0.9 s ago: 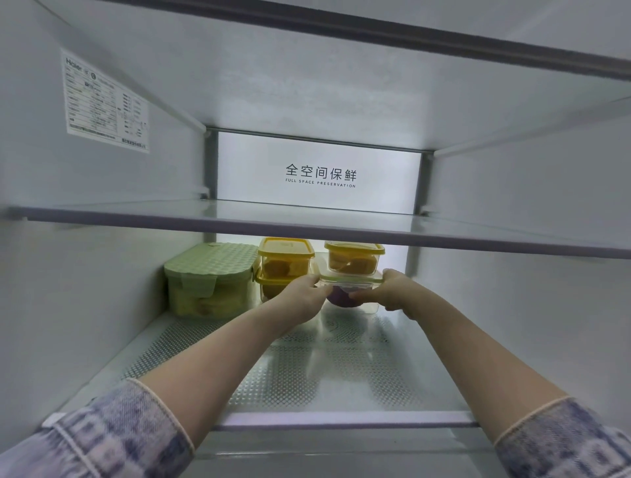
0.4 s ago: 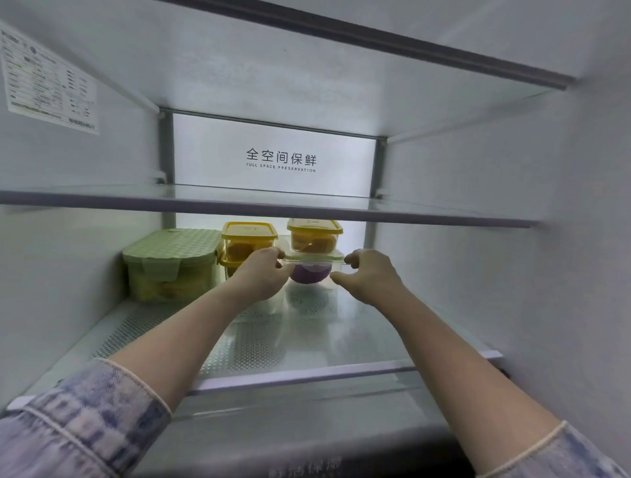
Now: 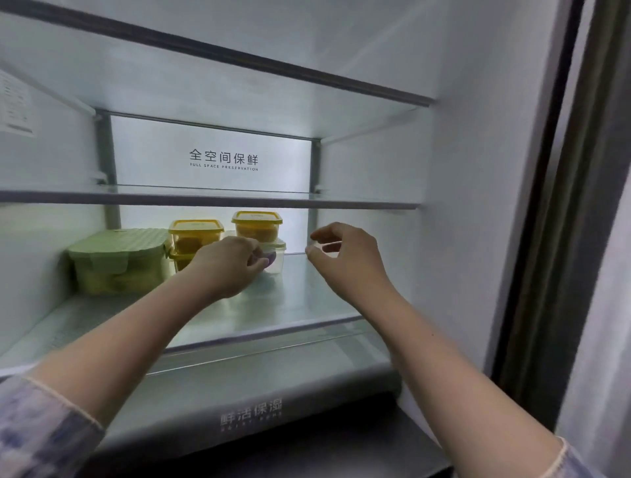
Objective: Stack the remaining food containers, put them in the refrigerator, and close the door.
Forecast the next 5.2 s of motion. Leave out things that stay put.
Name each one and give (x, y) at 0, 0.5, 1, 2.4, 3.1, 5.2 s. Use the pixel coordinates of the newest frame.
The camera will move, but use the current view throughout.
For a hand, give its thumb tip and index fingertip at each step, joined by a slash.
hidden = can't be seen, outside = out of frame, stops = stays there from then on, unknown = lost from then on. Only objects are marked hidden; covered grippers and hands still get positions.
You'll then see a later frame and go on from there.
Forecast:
left hand: (269, 253)/(260, 257) (495, 269)/(492, 279) outside unknown
right hand: (307, 244)/(310, 235) outside/(615, 227) unknown

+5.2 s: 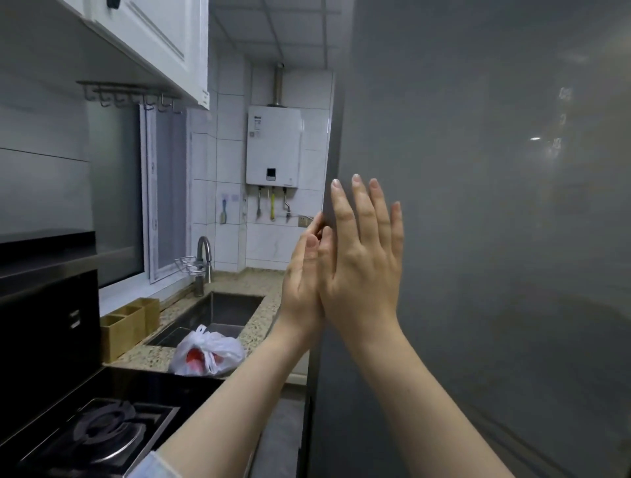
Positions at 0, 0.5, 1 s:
grey refrigerator door: (483, 256) (449, 245) (444, 256)
right hand: (334, 224)/(345, 181) (359, 246)/(365, 215) (364, 266)/(360, 233)

